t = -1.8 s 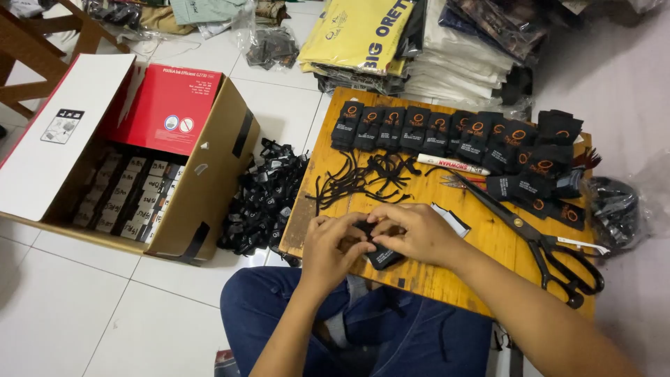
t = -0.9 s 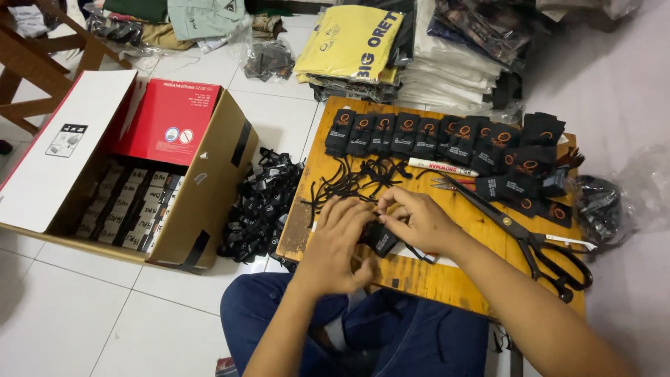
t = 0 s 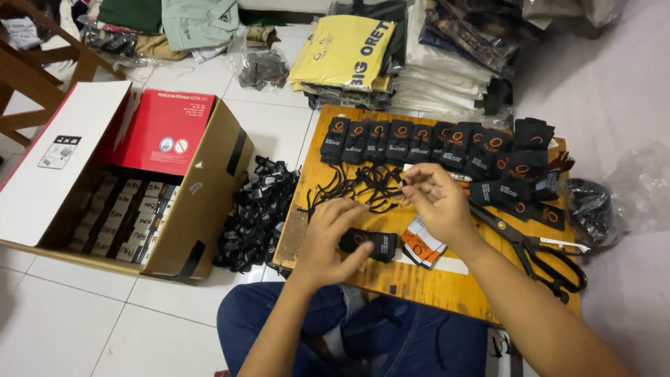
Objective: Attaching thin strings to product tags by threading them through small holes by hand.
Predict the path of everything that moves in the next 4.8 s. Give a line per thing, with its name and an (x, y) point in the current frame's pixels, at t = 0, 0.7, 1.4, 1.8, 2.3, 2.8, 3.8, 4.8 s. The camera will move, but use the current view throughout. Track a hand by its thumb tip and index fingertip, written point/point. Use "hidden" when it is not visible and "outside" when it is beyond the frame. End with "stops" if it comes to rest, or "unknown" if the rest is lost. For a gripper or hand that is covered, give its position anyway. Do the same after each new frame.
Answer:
large black scissors: (516, 238) (516, 238) (523, 234) (536, 250) (473, 362) (416, 376) outside outside
short black string: (406, 188) (365, 297) (341, 328) (329, 324) (309, 294) (308, 291) (314, 293) (315, 291)
left hand: (370, 247)/(369, 207) (357, 296)/(362, 286) (332, 325)/(343, 303) (319, 317)/(332, 303) (296, 292)/(304, 277) (302, 291)/(305, 270) (309, 292)/(311, 271) (313, 290)/(312, 271)
right hand: (407, 188)/(408, 171) (529, 253)/(528, 233) (557, 286)/(549, 236) (565, 316)/(554, 250) (484, 368)/outside outside outside outside

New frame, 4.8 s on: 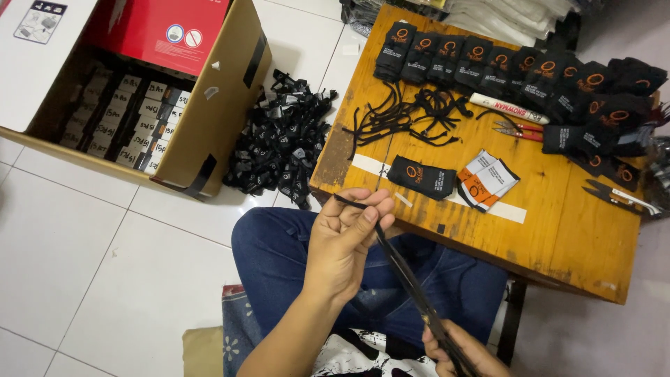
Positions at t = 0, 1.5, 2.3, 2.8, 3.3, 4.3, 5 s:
short black string: (371, 214) (370, 211) (387, 231) (389, 231) (385, 234) (389, 244) (390, 249)
left hand: (370, 212)/(367, 192) (366, 213)/(370, 191) (397, 260)/(404, 223) (400, 265)/(411, 226) (401, 270)/(414, 234) (402, 276)/(420, 246) (404, 282)/(425, 257)
right hand: (437, 346)/(421, 334) (435, 351)/(418, 333) (436, 353)/(420, 340) (433, 357)/(419, 342) (435, 355)/(420, 343) (432, 353)/(418, 345) (434, 361)/(421, 346)

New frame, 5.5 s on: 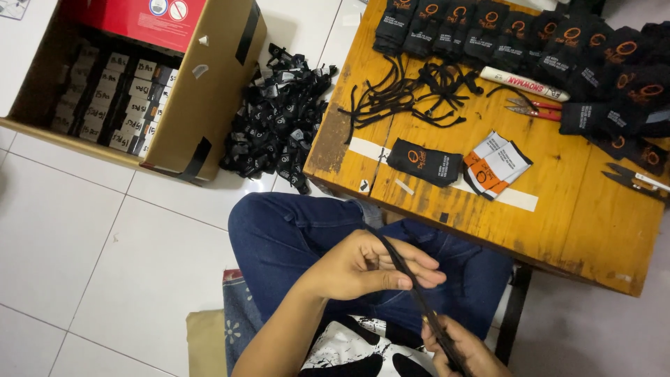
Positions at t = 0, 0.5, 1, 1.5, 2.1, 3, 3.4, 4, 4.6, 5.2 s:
left hand: (405, 286)/(428, 265) (410, 292)/(431, 274) (405, 300)/(430, 286) (399, 319)/(438, 278) (392, 264)/(406, 258) (391, 261)/(405, 261) (397, 267)/(408, 262) (400, 268)/(412, 265) (403, 272)/(416, 269) (408, 282)/(418, 278)
right hand: (438, 347)/(423, 333) (434, 349)/(422, 332) (434, 350)/(420, 333) (432, 354)/(418, 329) (430, 351)/(418, 332) (432, 349)/(418, 333) (431, 345)/(415, 330) (430, 364)/(416, 327) (431, 345)/(415, 334) (427, 365)/(415, 329)

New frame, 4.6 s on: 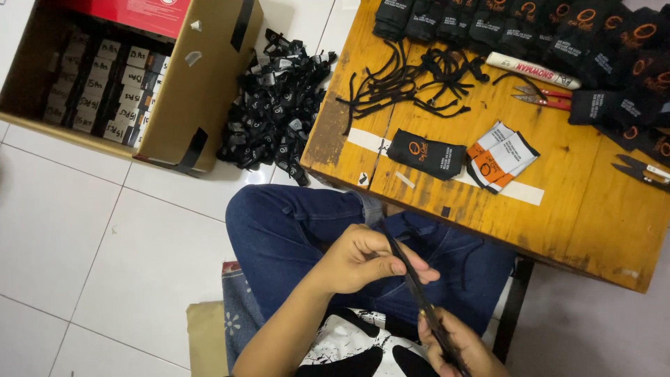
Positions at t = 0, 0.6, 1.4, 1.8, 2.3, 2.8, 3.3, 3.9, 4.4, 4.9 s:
large black scissors: (426, 307) (427, 307) (427, 306) (427, 305) (427, 297) (464, 287) (603, 217) (595, 194) (606, 204) (606, 204)
short black string: (392, 241) (396, 246) (395, 248) (395, 247) (396, 232) (373, 206) (383, 207) (397, 231) (435, 269) (431, 267)
left hand: (404, 269)/(418, 265) (409, 278)/(420, 274) (410, 281)/(423, 277) (410, 281)/(425, 277) (400, 265)/(402, 206) (366, 199)/(371, 191) (374, 206)/(384, 202) (391, 228)/(400, 218) (421, 280)/(428, 276) (421, 272)/(429, 268)
right hand: (433, 336)/(417, 325) (429, 356)/(417, 320) (431, 351)/(416, 322) (428, 350)/(416, 323) (431, 345)/(418, 308) (482, 295)/(455, 298) (565, 278)/(614, 250) (574, 270)/(606, 227) (432, 282)/(427, 257) (438, 270)/(442, 268)

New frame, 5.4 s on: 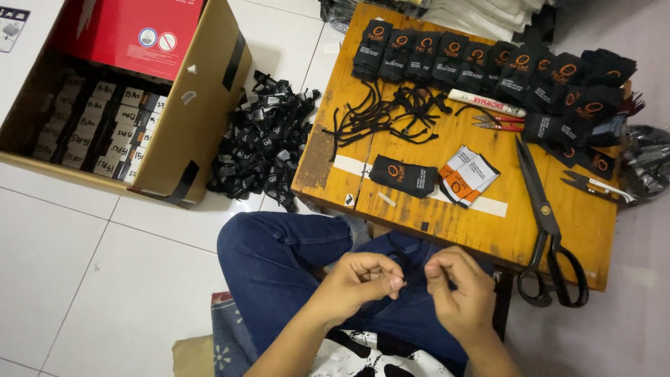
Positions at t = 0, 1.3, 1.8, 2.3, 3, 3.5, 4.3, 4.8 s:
short black string: (404, 283) (412, 277) (401, 267) (413, 276) (404, 274) (406, 272) (402, 261) (403, 263)
left hand: (397, 284)/(400, 281) (410, 290)/(412, 274) (394, 268)/(400, 269) (408, 282)/(411, 275) (399, 277)/(403, 272) (399, 276)/(402, 273) (398, 264)/(398, 257) (395, 265)/(402, 266)
right hand: (425, 265)/(429, 272) (416, 271)/(421, 275) (417, 272)/(421, 280) (413, 275)/(419, 289) (407, 283)/(420, 270) (409, 279)/(414, 276) (406, 268)/(405, 261) (409, 267)/(414, 261)

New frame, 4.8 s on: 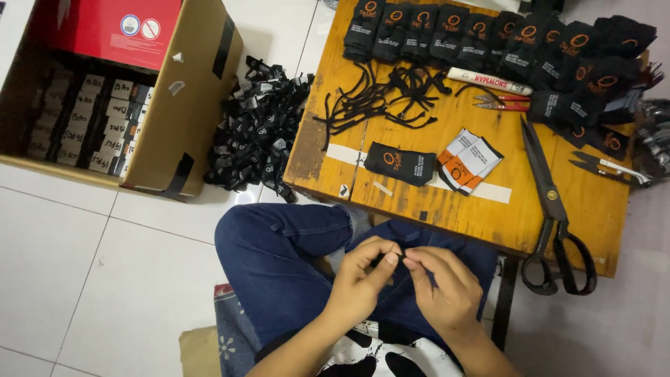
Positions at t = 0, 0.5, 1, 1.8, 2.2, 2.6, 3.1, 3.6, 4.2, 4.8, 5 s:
short black string: (403, 256) (401, 255) (399, 257) (404, 264) (404, 264) (403, 263) (405, 268) (408, 270) (406, 272) (408, 276) (410, 278)
left hand: (395, 258)/(403, 258) (393, 257)/(401, 261) (392, 259)/(396, 262) (401, 269)/(402, 265) (401, 271)/(405, 264) (398, 271)/(403, 270) (405, 274)/(408, 274) (403, 273)/(406, 278) (402, 275)/(405, 279) (403, 276)/(405, 283) (402, 279)/(403, 285)
right hand: (410, 259)/(415, 253) (412, 258)/(412, 252) (409, 263)/(410, 255) (412, 273)/(410, 272) (416, 272)/(412, 268) (413, 278)/(415, 261) (409, 274)/(412, 272) (414, 279)/(413, 273) (413, 281)/(414, 272) (414, 282)/(418, 278) (421, 280)/(422, 278)

